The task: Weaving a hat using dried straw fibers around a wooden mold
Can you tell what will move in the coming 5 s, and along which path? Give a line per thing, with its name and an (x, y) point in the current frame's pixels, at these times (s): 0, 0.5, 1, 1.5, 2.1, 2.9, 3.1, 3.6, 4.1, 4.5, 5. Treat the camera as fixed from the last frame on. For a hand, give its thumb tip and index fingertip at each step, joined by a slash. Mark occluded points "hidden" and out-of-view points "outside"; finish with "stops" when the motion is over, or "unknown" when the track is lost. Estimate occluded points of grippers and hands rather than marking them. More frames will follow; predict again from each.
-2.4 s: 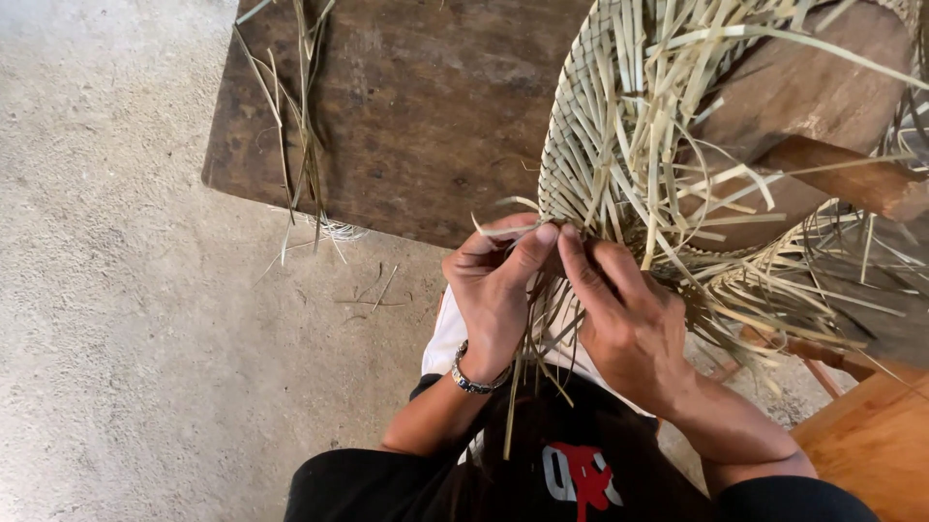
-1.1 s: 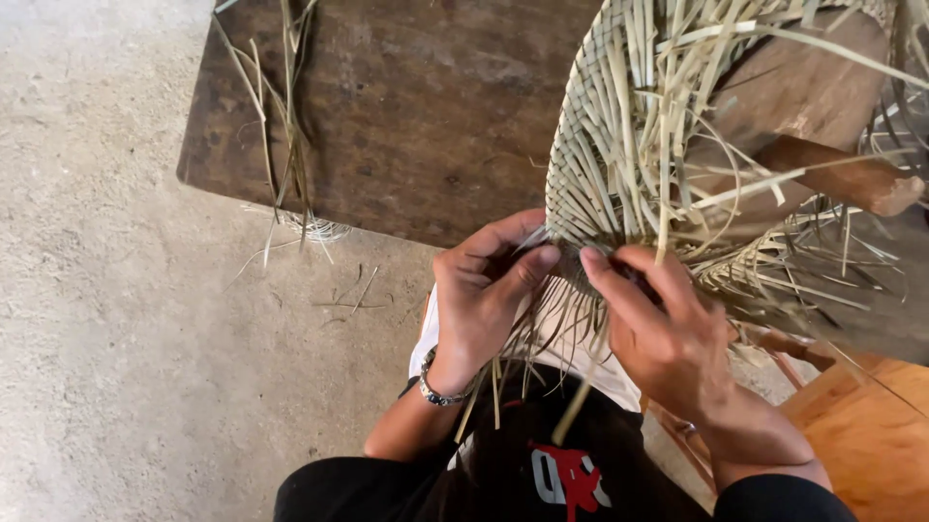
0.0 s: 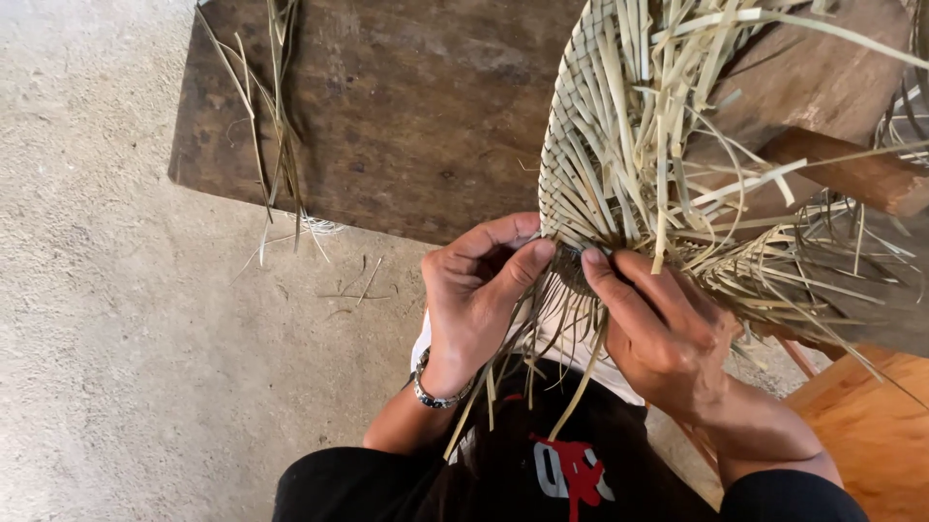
left hand: (551, 247)/(537, 224) (563, 249)/(551, 228) (537, 252)/(542, 225) (548, 253)/(550, 233) (540, 250)/(539, 231) (541, 243)/(548, 228) (549, 250)/(556, 236) (517, 271)/(543, 238) (448, 416)/(446, 423) (544, 247)/(521, 211) (550, 242)/(510, 179)
right hand: (612, 268)/(588, 262) (602, 259)/(588, 263) (600, 262)/(579, 252) (597, 256)/(574, 257) (590, 274)/(563, 257) (607, 264)/(571, 254) (613, 255)/(573, 250) (585, 267)/(577, 262) (584, 256)/(575, 261) (590, 258)/(569, 260) (591, 259)/(573, 260)

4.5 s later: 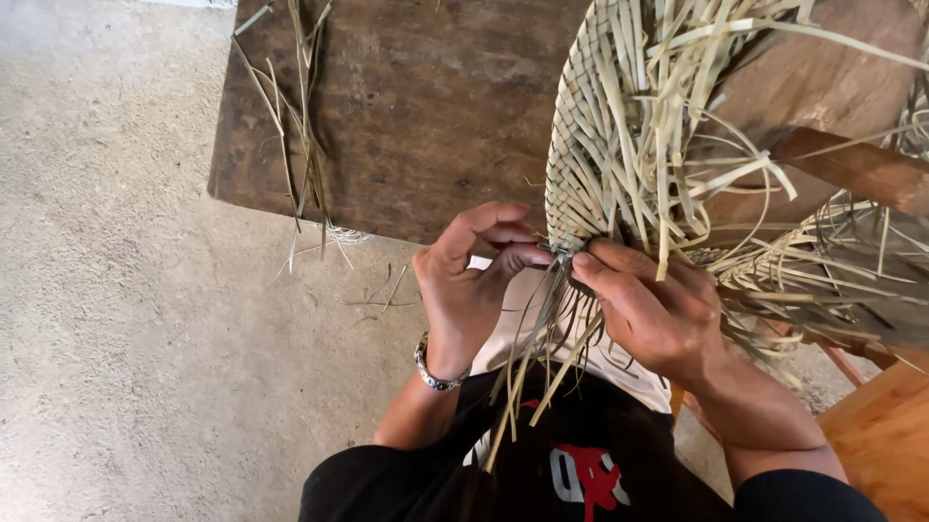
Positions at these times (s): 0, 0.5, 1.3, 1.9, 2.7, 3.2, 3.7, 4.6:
woven straw hat on wooden mold: (726, 145) (732, 143) (738, 89) (752, 88) (725, 127) (682, 127) (655, 135) (666, 130)
left hand: (550, 252)/(526, 217) (555, 246)/(514, 187) (519, 225)/(496, 181) (598, 249)/(540, 179) (555, 245)/(486, 169) (524, 240)/(459, 185) (520, 253)/(516, 212) (542, 246)/(534, 222)
right hand: (594, 261)/(574, 264) (595, 262)/(578, 263) (598, 286)/(599, 268) (574, 280)/(578, 265) (588, 267)/(552, 226) (658, 308)/(611, 265) (650, 395)/(636, 390) (594, 245)/(576, 254)

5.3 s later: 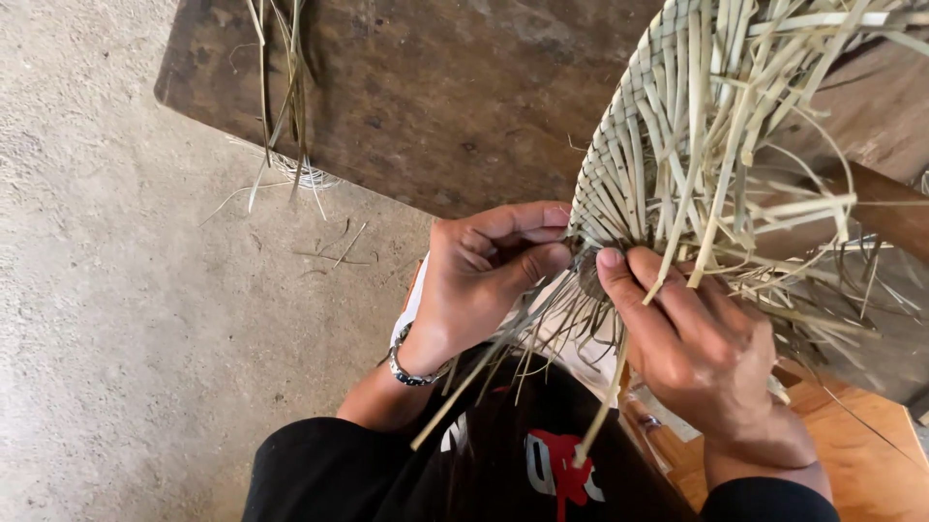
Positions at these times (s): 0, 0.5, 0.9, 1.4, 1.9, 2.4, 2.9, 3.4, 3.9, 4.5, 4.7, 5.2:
woven straw hat on wooden mold: (743, 152) (739, 153) (745, 155) (757, 156) (758, 154) (759, 154) (775, 156) (763, 162) (759, 170) (775, 179) (768, 173) (751, 158)
small purple-handled metal weaving tool: hidden hidden hidden hidden hidden hidden (610, 271) (632, 287) hidden hidden hidden hidden
left hand: (584, 257)/(578, 216) (571, 251)/(575, 216) (542, 258)/(568, 248) (450, 430)/(476, 440) (564, 242)/(560, 238) (574, 247)/(557, 210) (592, 245)/(536, 152) (594, 258)/(511, 158) (569, 249)/(513, 175) (563, 247)/(562, 200) (566, 254)/(572, 222) (571, 245)/(566, 218)
right hand: (635, 279)/(605, 260) (609, 261)/(600, 263) (619, 262)/(603, 270) (622, 260)/(595, 259) (618, 258)/(596, 256) (612, 267)/(597, 261) (597, 269)/(608, 257) (624, 289)/(605, 265) (682, 328)/(645, 301) (720, 442)/(755, 437) (627, 296)/(616, 278) (618, 270)/(601, 263)

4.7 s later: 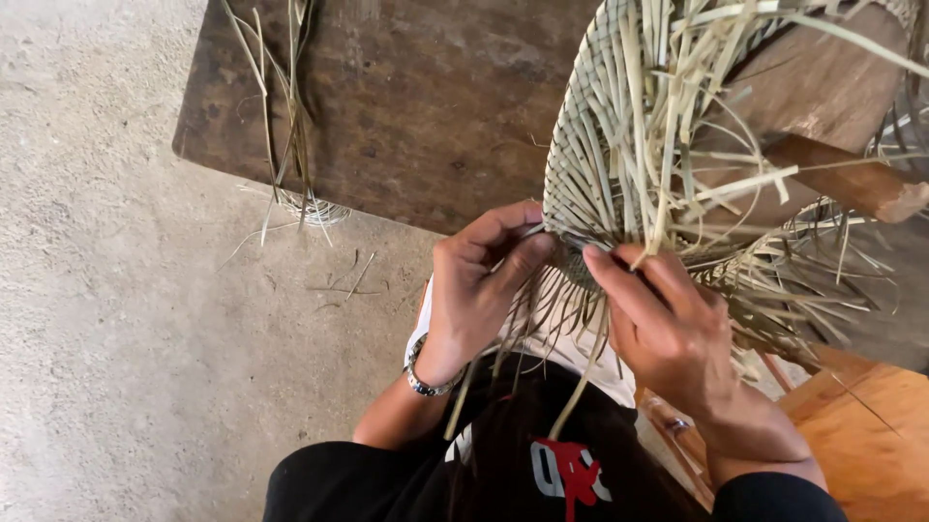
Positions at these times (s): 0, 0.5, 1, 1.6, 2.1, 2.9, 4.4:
woven straw hat on wooden mold: (718, 145) (703, 133) (696, 134) (694, 135) (694, 129) (684, 131) (685, 145)
left hand: (546, 240)/(550, 211) (551, 232)/(544, 208) (551, 237)/(548, 212) (545, 249)/(544, 224) (535, 241)/(545, 212) (529, 239)/(538, 210) (530, 307)/(534, 294)
right hand: (612, 276)/(597, 259) (601, 254)/(584, 248) (615, 260)/(587, 244) (605, 265)/(575, 253) (602, 265)/(578, 251) (587, 276)/(559, 244) (584, 259)/(574, 259)

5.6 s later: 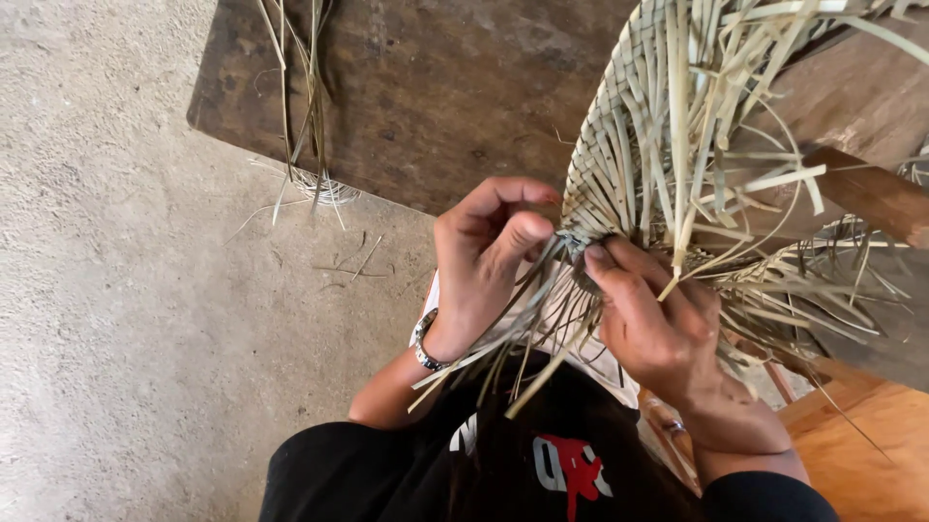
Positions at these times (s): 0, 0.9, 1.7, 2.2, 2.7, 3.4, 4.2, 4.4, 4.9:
woven straw hat on wooden mold: (737, 148) (741, 145) (737, 144) (729, 143) (738, 141) (785, 118) (857, 110) (851, 113) (831, 127)
small purple-handled metal weaving tool: hidden hidden hidden hidden hidden outside outside outside (652, 456)
left hand: (560, 225)/(551, 204) (583, 244)/(493, 155) (580, 245)/(480, 160) (559, 230)/(461, 159) (569, 233)/(483, 169) (687, 205)/(670, 211) (757, 134)/(725, 144) (700, 173)/(722, 112) (814, 108)/(912, 94)
right hand: (599, 260)/(592, 260) (611, 272)/(589, 245) (589, 273)/(584, 253) (664, 286)/(605, 273) (694, 382)/(697, 369) outside outside outside (709, 438)/(608, 404)

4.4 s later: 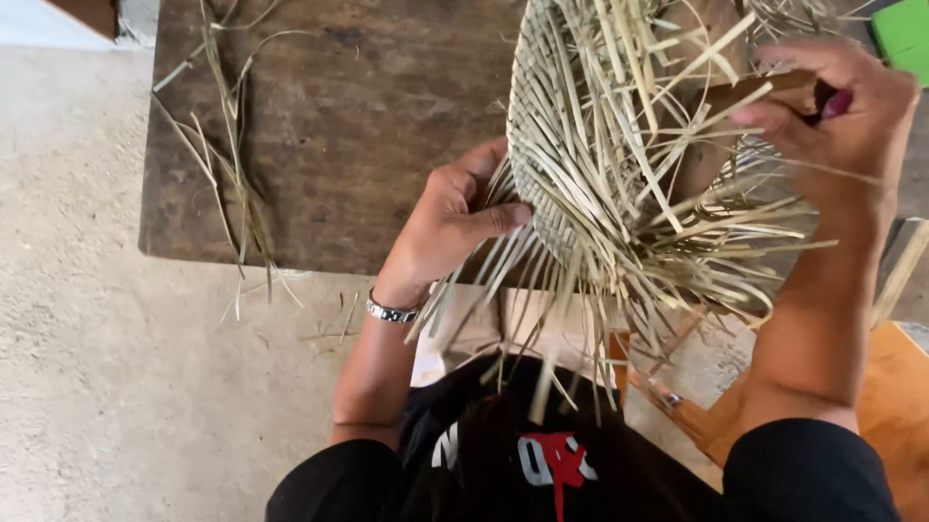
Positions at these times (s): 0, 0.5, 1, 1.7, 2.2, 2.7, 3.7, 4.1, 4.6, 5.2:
woven straw hat on wooden mold: (653, 130) (648, 141) (657, 114) (645, 124) (645, 124) (646, 106) stops
small purple-handled metal weaving tool: (836, 104) (592, 442) (684, 416) (899, 356) (706, 256) (551, 176) (542, 187) hidden hidden hidden
left hand: (535, 214)/(538, 166) (603, 146)/(647, 131) (584, 171)/(631, 145) (632, 433)/(691, 451) (482, 169)/(487, 109) (523, 159)/(521, 132) (507, 151)/(507, 127) (503, 157)/(506, 131) (524, 161)/(525, 138) (511, 164)/(519, 134)
right hand: (741, 110)/(767, 67) (638, 413)/(543, 407) (591, 239)/(571, 250) (883, 236)/(897, 188) (535, 314)/(458, 289) (567, 198)/(548, 157) (571, 200)/(544, 191) (567, 172)/(536, 176) (569, 200)/(550, 204) (564, 187)/(540, 188)

